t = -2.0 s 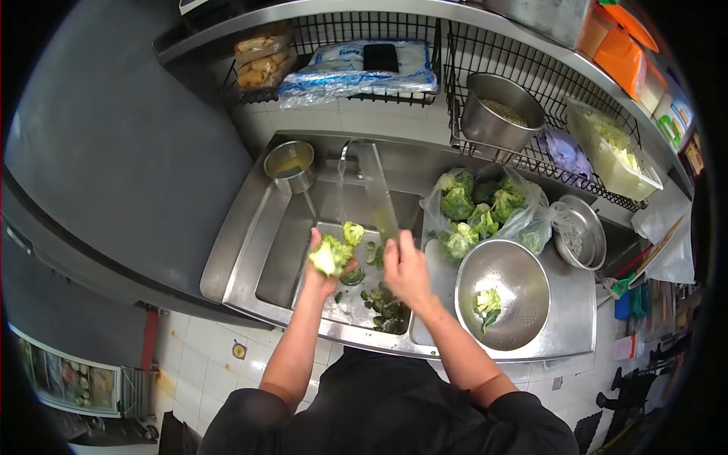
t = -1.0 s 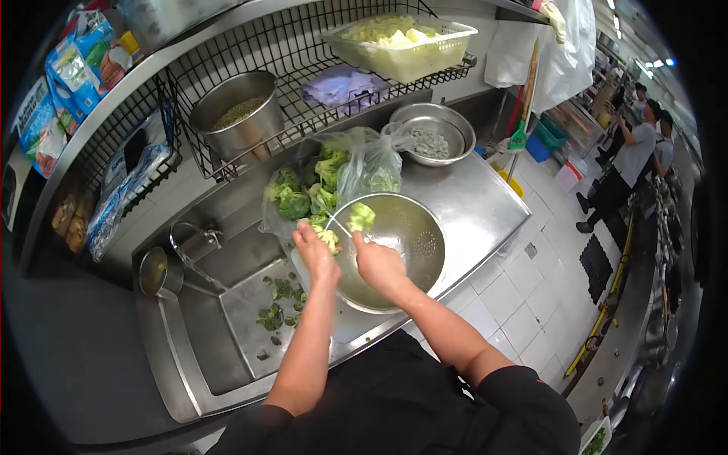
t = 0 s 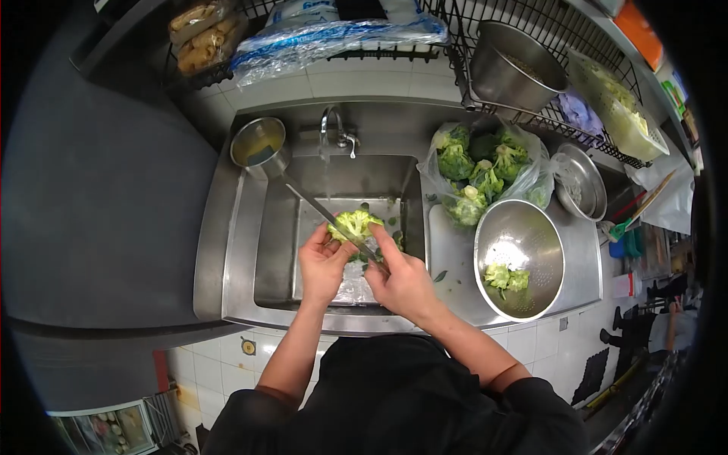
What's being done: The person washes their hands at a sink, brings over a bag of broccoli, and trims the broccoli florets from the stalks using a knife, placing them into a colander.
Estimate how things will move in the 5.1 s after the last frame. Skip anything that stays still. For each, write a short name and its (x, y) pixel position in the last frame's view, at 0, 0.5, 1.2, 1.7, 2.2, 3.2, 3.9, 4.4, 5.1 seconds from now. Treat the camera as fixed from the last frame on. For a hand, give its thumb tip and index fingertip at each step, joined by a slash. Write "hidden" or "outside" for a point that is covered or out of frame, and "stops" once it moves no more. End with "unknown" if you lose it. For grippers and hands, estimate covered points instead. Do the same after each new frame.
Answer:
cleaver knife: (332, 222) (327, 196) (358, 210) (344, 191) (305, 241) (537, 247) (491, 234) (437, 238) (547, 272)
small broccoli head: (354, 225) (328, 230) (329, 227) (344, 244) (347, 231) hidden hidden hidden hidden
leafy broccoli head: (508, 157) (508, 157) (508, 157) (508, 157) (508, 157) (508, 155) (350, 213) (379, 213) (520, 247)
left hand: (353, 239)/(341, 213) (339, 236)/(326, 210) (330, 230)/(329, 213) (351, 245)/(351, 227) (340, 250)/(338, 216) (509, 173)/(521, 144) (328, 197)/(348, 193) (362, 201)/(379, 193) (533, 248)/(515, 224)
right hand: (372, 266)/(377, 223) (344, 249)/(349, 229) (368, 255)/(374, 227) (363, 248)/(375, 222) (356, 266)/(358, 231) (520, 288)/(522, 277) (485, 277)/(485, 269) (444, 291)/(451, 273) (527, 310)/(536, 300)

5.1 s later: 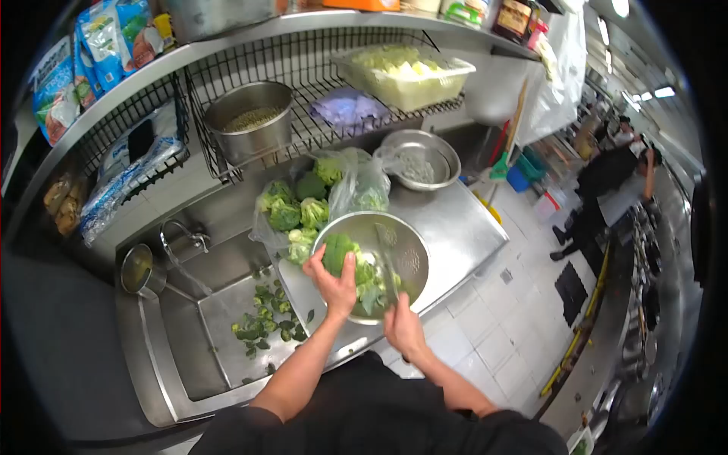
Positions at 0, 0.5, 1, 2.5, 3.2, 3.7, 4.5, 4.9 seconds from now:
cleaver knife: (387, 264) (357, 265) (274, 303) (170, 286) (198, 298) (226, 260) (197, 272) (203, 273)
leafy broccoli head: (345, 259) (290, 278) (242, 308) (121, 365) (129, 353) (135, 339) (119, 351) (123, 349)
left hand: (350, 255)/(321, 245) (271, 271)/(296, 255) (231, 311)/(250, 296) (198, 343)/(188, 308) (193, 336)/(186, 304) (138, 344)/(161, 306) (186, 347)/(181, 300) (191, 349)/(181, 299)
right hand: (387, 307)/(392, 294) (367, 308)/(371, 302) (303, 337)/(303, 325) (202, 329)/(201, 320) (213, 336)/(213, 326) (243, 310)/(247, 307) (225, 324)/(228, 317) (221, 338)/(223, 328)

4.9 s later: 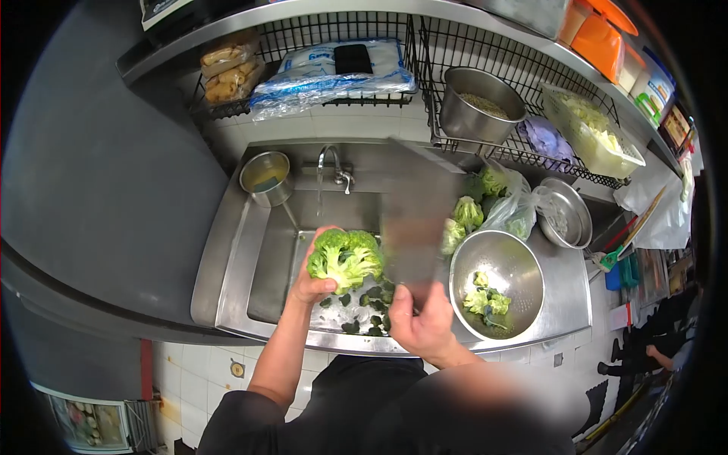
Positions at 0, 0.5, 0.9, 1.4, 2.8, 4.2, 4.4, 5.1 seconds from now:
cleaver knife: (415, 218) (383, 210) (373, 234) (366, 223) (386, 233) (397, 222) (397, 213) (358, 235)
leafy broccoli head: (345, 259) (338, 259) (340, 265) (355, 276) (335, 265) (392, 273) (365, 266) (319, 259)
left hand: (334, 281)/(340, 227) (327, 276)/(329, 226) (327, 273)/(337, 240) (347, 290)/(357, 248) (338, 279)/(327, 245) (395, 291)/(393, 246) (361, 287)/(357, 241) (292, 248)/(320, 239)
right hand: (394, 288)/(406, 280) (389, 268)/(399, 262) (387, 292)/(395, 281) (381, 284)/(389, 281) (396, 281)/(405, 276) (414, 281)/(425, 277) (403, 280)/(410, 274) (378, 283)/(387, 280)

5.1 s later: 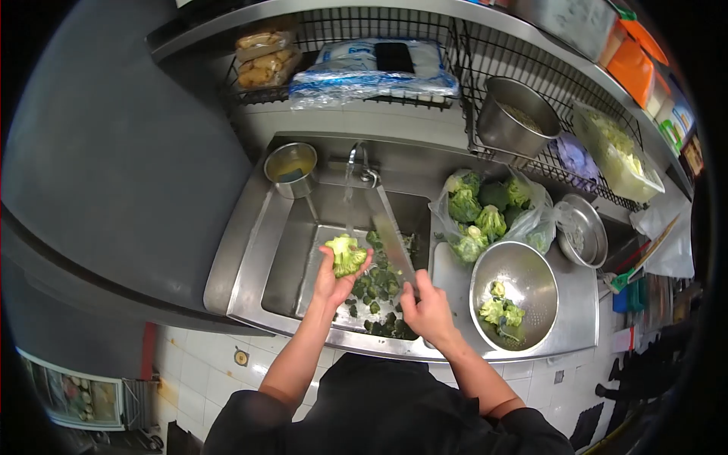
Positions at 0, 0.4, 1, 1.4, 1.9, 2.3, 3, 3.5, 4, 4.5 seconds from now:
cleaver knife: (389, 235) (448, 259) (527, 274) (458, 252) (363, 224) (360, 204) (347, 247) (337, 249) (363, 220) (320, 246)
leafy broccoli head: (345, 256) (437, 240) (491, 270) (436, 255) (382, 235) (349, 236) (340, 240) (349, 237) (339, 237) (354, 241)
left hand: (319, 243)/(347, 236) (416, 221)/(416, 229) (488, 248)/(490, 248) (437, 259)/(424, 235) (383, 248)/(370, 220) (357, 244)/(350, 220) (343, 253)/(344, 225) (349, 257)/(348, 228) (340, 241)/(336, 218) (345, 265)/(358, 218)
right hand: (405, 285)/(414, 283) (463, 310)/(470, 306) (524, 306)/(530, 302) (467, 293)/(475, 272) (388, 272)/(405, 233) (364, 250)/(382, 233) (372, 275)/(378, 239) (366, 270)/(365, 243) (374, 262)/(378, 244) (359, 276)/(363, 245)

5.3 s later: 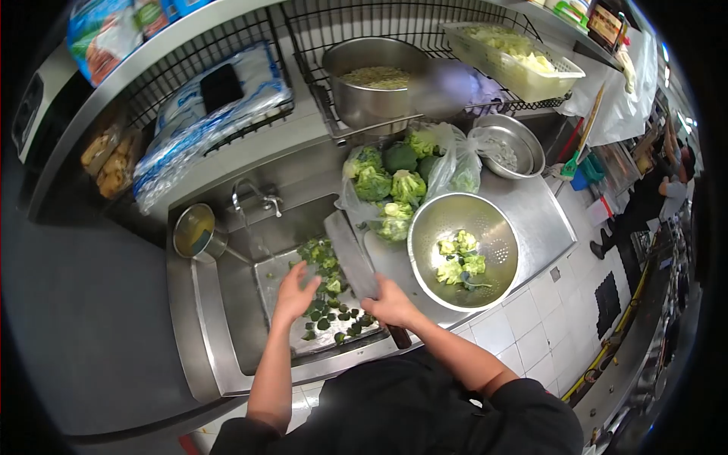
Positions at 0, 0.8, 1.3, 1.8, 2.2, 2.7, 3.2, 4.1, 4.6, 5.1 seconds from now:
cleaver knife: (351, 257) (449, 234) (436, 235) (428, 266) (404, 253) (428, 266) (375, 271) (265, 277) (303, 239) (289, 255)
large broccoli head with thick stalk: (395, 221) (379, 198) (376, 211) (355, 198) (338, 229) (313, 203) (290, 287) (289, 316) (296, 308) (270, 302)
left hand: (317, 277)/(302, 259) (383, 207)/(363, 204) (375, 217)/(361, 220) (359, 215)/(341, 215) (349, 240)/(334, 243) (305, 203)/(296, 212) (248, 281)/(275, 263) (261, 316)/(261, 276) (262, 307)/(268, 275) (237, 321)/(250, 281)
right hand: (362, 303)/(367, 283) (452, 278)/(447, 266) (428, 282)/(427, 270) (410, 312)/(412, 302) (394, 300)/(393, 289) (421, 311)/(420, 299) (386, 315)/(388, 299) (318, 330)/(313, 314) (342, 305)/(336, 285) (316, 323)/(314, 307)

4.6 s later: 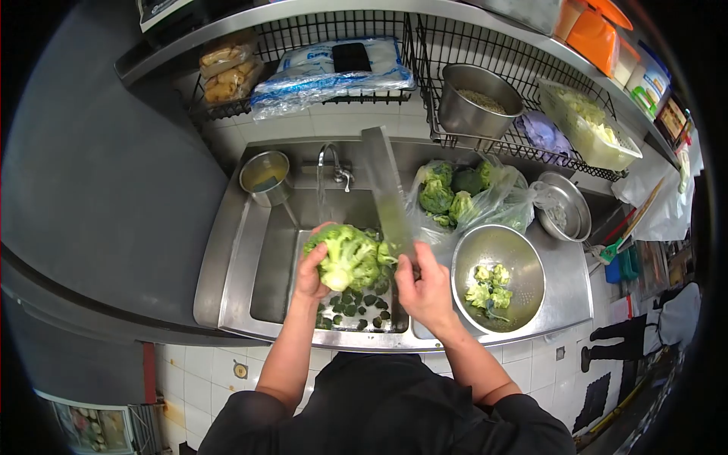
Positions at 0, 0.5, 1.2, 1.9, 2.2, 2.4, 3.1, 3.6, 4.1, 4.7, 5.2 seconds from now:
cleaver knife: (389, 193) (377, 198) (415, 170) (359, 228) (414, 187) (367, 214) (368, 232) (369, 208) (343, 222) (391, 218) (370, 201)
large broccoli head with thick stalk: (348, 258) (332, 240) (335, 235) (343, 258) (349, 256) (352, 255) (335, 261) (348, 264) (352, 274) (334, 256) (345, 265)
left hand: (323, 242)/(336, 221) (297, 241)/(324, 213) (296, 215)/(333, 197) (330, 241)/(359, 226) (328, 238)/(362, 226) (327, 234)/(356, 221) (300, 251)/(332, 237) (306, 242)/(343, 233) (331, 230)/(358, 238) (314, 222)/(343, 227) (336, 220)/(347, 229)
right hand: (397, 260)/(400, 241) (373, 265)/(377, 249) (409, 244)/(416, 225) (378, 285)/(380, 264) (411, 265)/(419, 244) (380, 279)/(386, 259) (384, 294)/(387, 276) (388, 281)/(393, 267) (370, 283)/(374, 272) (396, 288)/(403, 274) (389, 270)/(394, 255)

